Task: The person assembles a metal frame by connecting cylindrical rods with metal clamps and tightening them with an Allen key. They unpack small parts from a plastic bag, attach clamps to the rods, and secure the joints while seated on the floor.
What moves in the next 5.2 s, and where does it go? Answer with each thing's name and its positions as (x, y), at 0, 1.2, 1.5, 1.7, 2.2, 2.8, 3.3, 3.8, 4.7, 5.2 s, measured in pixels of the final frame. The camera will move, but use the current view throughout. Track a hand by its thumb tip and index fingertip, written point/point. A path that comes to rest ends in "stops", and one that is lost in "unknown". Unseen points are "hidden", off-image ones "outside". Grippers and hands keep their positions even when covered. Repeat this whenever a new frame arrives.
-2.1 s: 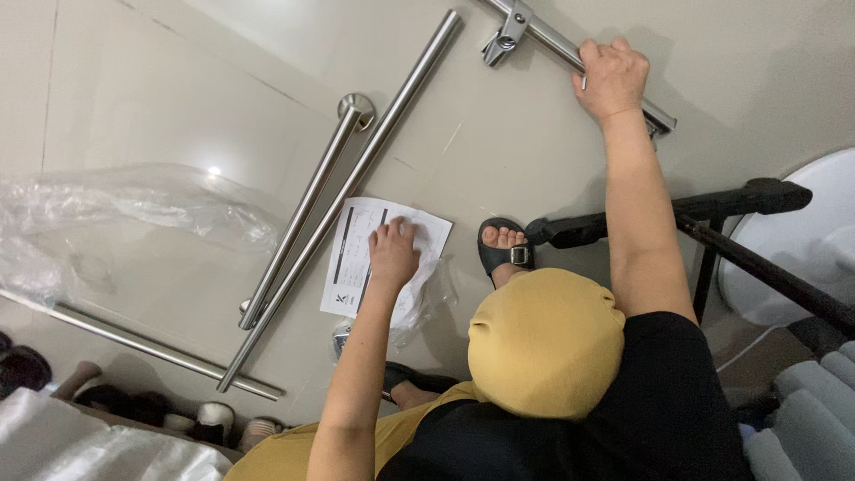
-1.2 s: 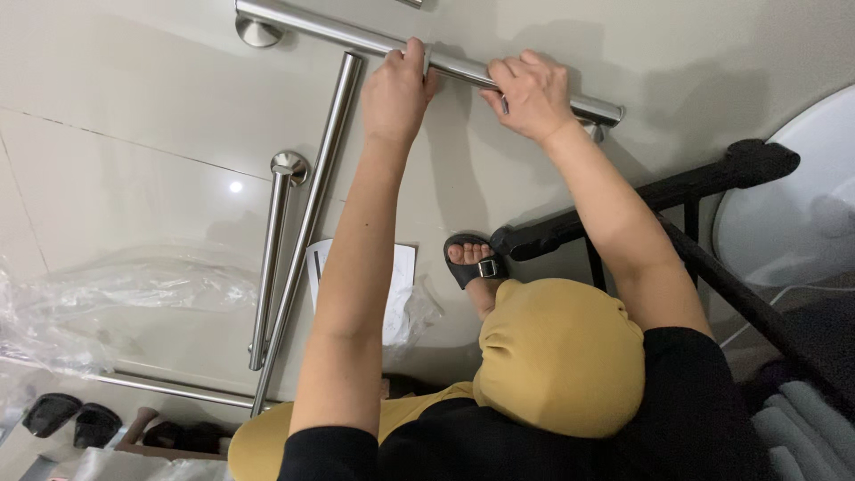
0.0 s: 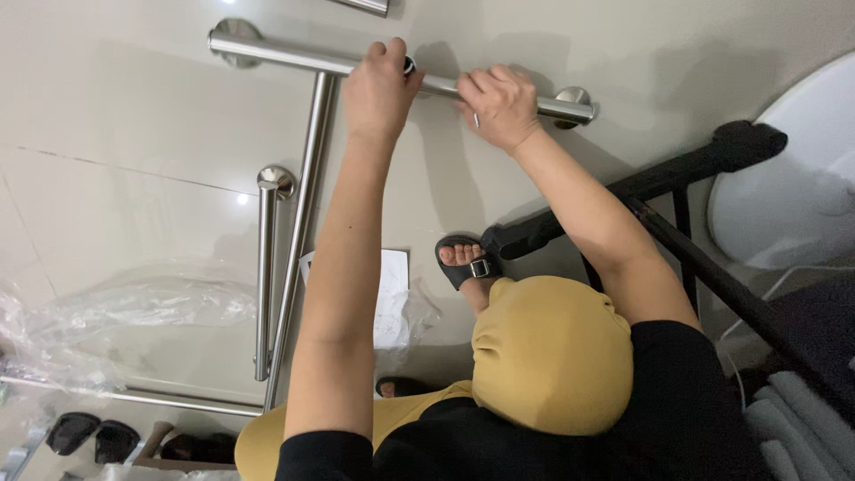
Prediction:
steel rod with two round feet: (401, 77) (431, 47) (429, 42) (428, 41) (433, 40) (447, 30) (483, 28) stops
chrome corner clamp: (401, 67) (427, 59) (428, 55) (426, 60) (427, 56) (439, 49) (449, 23) stops
Allen key: (477, 120) hidden hidden hidden hidden hidden (463, 169) (380, 252) (350, 299) hidden
chrome corner clamp: (352, 347) (352, 347) (352, 347) (352, 347) (352, 347) (352, 347) (352, 347) (352, 347) (366, 324) (269, 312)
small clear plastic bag: (354, 345) (354, 345) (354, 345) (354, 345) (354, 345) (354, 345) (354, 345) (354, 345) (363, 331) (273, 332)
left hand: (419, 72)/(396, 62) (400, 89)/(411, 74) (404, 82)/(422, 73) (395, 83)/(413, 65) (412, 88)/(407, 71) (428, 131)/(408, 104) (374, 276)/(373, 255) (315, 342)/(313, 335) (363, 335)/(350, 322) (261, 327)/(274, 302)
right hand: (462, 103)/(465, 87) (430, 72)/(439, 36) (428, 69)/(437, 33) (428, 69)/(436, 35) (436, 70)/(438, 28) (450, 69)/(450, 14) (444, 154)/(436, 141) (391, 241)/(389, 242) (364, 277)/(350, 275) (256, 323)/(258, 307)

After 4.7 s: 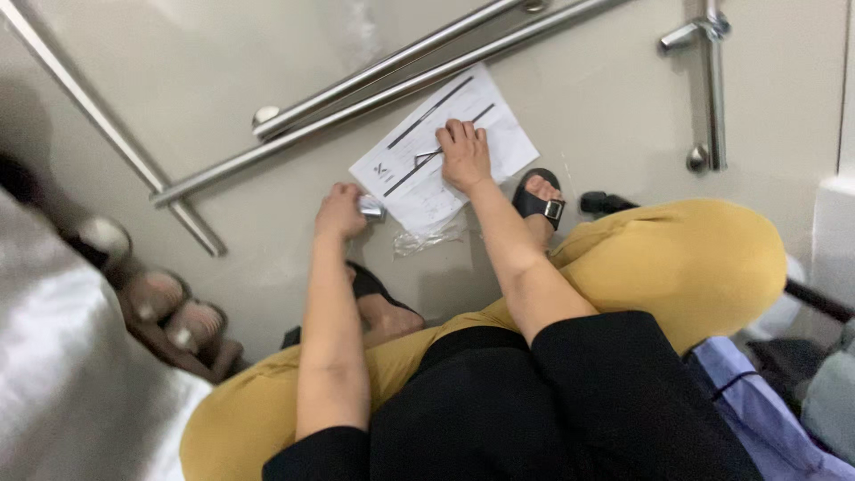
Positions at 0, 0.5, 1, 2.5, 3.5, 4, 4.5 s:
chrome corner clamp: (370, 207) (380, 87) (381, 64) (381, 54) (389, 67) (397, 66) (396, 70)
small clear plastic bag: (370, 208) (376, 105) (366, 64) (354, 52) (364, 67) (371, 66) (376, 70)
left hand: (364, 214)/(360, 192) (365, 90)/(383, 84) (339, 65)/(320, 62) (312, 73)/(296, 66) (320, 77)/(319, 81) (319, 70)/(322, 78) (333, 61)/(338, 60)
right hand: (448, 150)/(440, 137) (385, 76)/(378, 68) (393, 52)/(398, 38) (389, 55)/(398, 27) (413, 37)/(404, 42) (423, 36)/(410, 40) (417, 55)/(422, 31)

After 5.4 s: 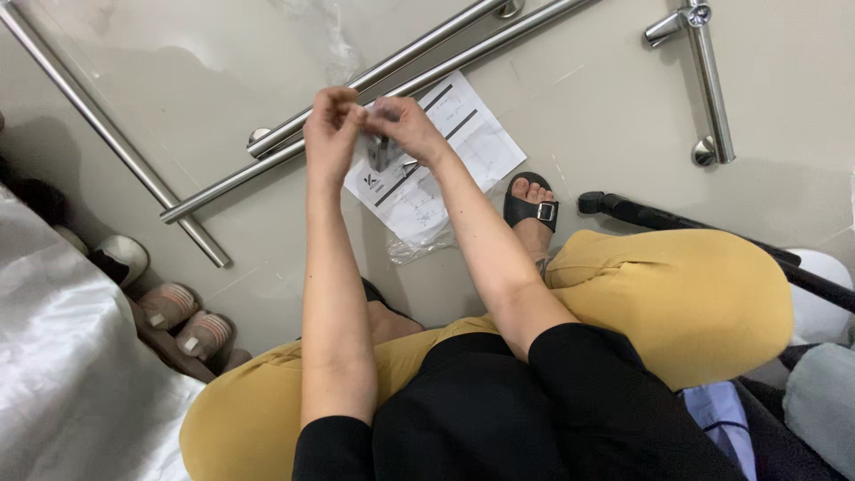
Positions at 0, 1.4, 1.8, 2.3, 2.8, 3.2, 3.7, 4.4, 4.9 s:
chrome corner clamp: (379, 144) hidden hidden hidden (381, 140) (399, 143) (396, 145) hidden hidden
small clear plastic bag: (375, 138) (348, 127) (344, 136) (339, 147) (382, 135) (397, 139) (393, 141) (361, 134) (337, 170)
left hand: (365, 110)/(356, 100) (342, 124)/(343, 108) (348, 119)/(361, 119) (304, 141)/(328, 148) (379, 167)/(380, 165) (383, 171)/(389, 178) (382, 131)/(381, 118) (353, 112)/(361, 118) (316, 133)/(325, 137)
right hand: (365, 122)/(368, 124) (351, 128)/(359, 132) (358, 125)/(357, 122) (348, 157)/(364, 158) (396, 107)/(405, 119) (401, 112)/(412, 122) (395, 123)/(402, 128) (358, 142)/(371, 146) (335, 192)/(353, 190)

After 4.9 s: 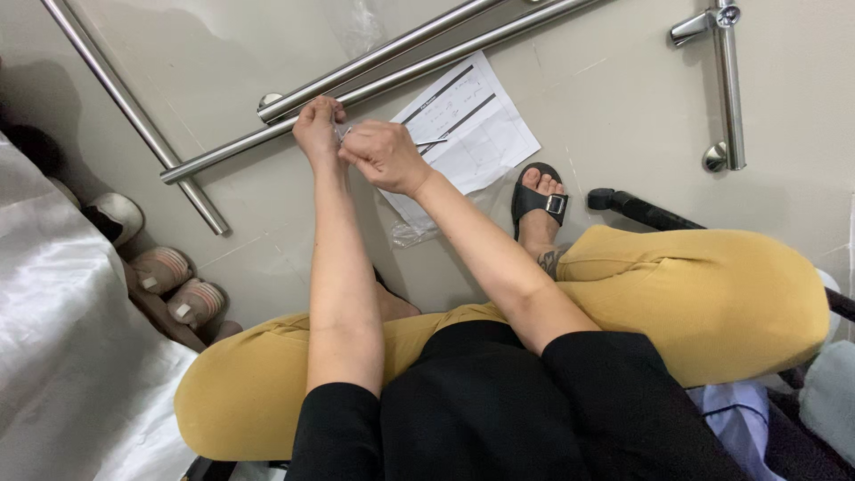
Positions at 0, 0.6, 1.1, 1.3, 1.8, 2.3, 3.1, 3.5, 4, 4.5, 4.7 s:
chrome corner clamp: hidden (379, 115) (406, 110) (402, 112) (402, 117) (404, 118) (397, 134) (406, 128) (454, 95) (430, 101) (408, 96)
small clear plastic bag: (343, 134) (369, 120) (380, 110) (377, 110) (377, 115) (367, 122) (351, 118) (339, 112) (362, 112) (421, 190) (421, 190)
left hand: (323, 96)/(332, 102) (328, 118)/(368, 113) (368, 102)/(383, 93) (372, 105)/(384, 98) (364, 107)/(382, 105) (371, 115)/(371, 108) (361, 114)/(365, 116) (358, 113)/(365, 114) (376, 133)/(378, 136) (378, 96)/(384, 80) (390, 96)/(390, 78)
right hand: (343, 152)/(362, 152) (396, 92)/(394, 102) (429, 85)/(430, 91) (418, 93)/(433, 74) (424, 99)/(421, 98) (423, 111)/(421, 105) (395, 147)/(399, 109) (402, 151)/(396, 119) (449, 101)/(439, 87) (422, 115)/(417, 103) (408, 119)/(410, 93)

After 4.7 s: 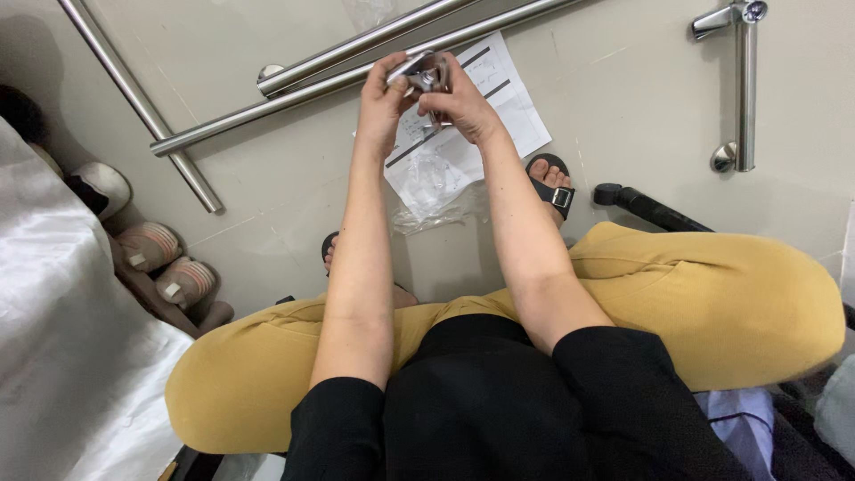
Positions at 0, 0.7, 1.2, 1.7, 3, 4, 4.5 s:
chrome corner clamp: (422, 75) (416, 63) (418, 82) (409, 101) (414, 84) (395, 91) (370, 71)
steel rod with two round feet: (394, 28) (394, 28) (394, 28) (394, 28) (394, 28) (416, 18) (438, 2)
left hand: (403, 74)/(405, 54) (394, 75)/(391, 59) (405, 109)/(408, 91) (409, 92)/(409, 77) (406, 96)/(396, 69) (388, 90)/(384, 81) (376, 75)/(366, 68)
right hand: (421, 99)/(424, 71) (427, 74)/(428, 48) (426, 82)/(428, 68) (422, 80)/(415, 79) (432, 74)/(431, 58) (431, 38)/(413, 4) (438, 23)/outside

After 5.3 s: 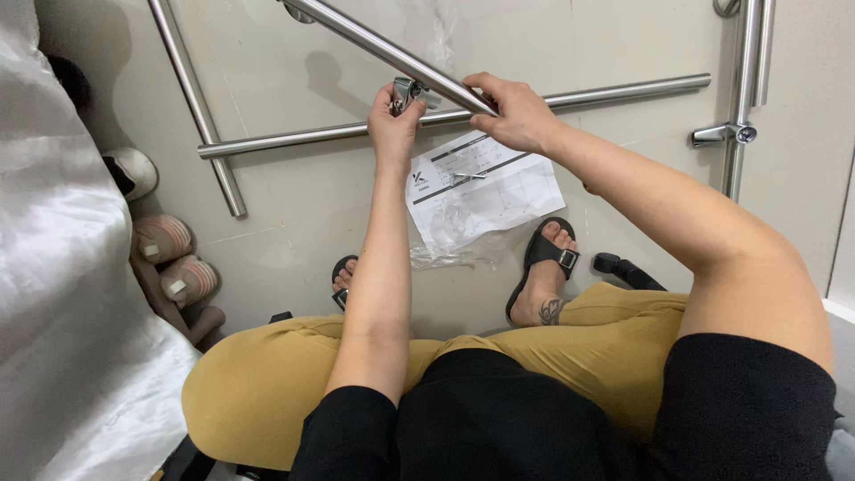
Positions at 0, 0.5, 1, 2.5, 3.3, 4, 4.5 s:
chrome corner clamp: (406, 95) (404, 86) (406, 96) (438, 114) (438, 114) (443, 120) (435, 133)
steel rod with two round feet: (434, 80) (471, 97) (472, 107) (449, 115) (445, 110) (458, 115) (467, 120)
left hand: (423, 101)/(412, 87) (419, 93)/(389, 78) (398, 83)/(390, 85) (440, 119)/(432, 92) (437, 116)/(423, 88) (435, 105)/(438, 94) (427, 110)/(449, 104)
right hand: (473, 121)/(465, 86) (482, 117)/(470, 81) (484, 129)/(465, 90) (462, 108)/(434, 87) (458, 139)/(433, 82) (450, 135)/(441, 94) (450, 135)/(440, 103)

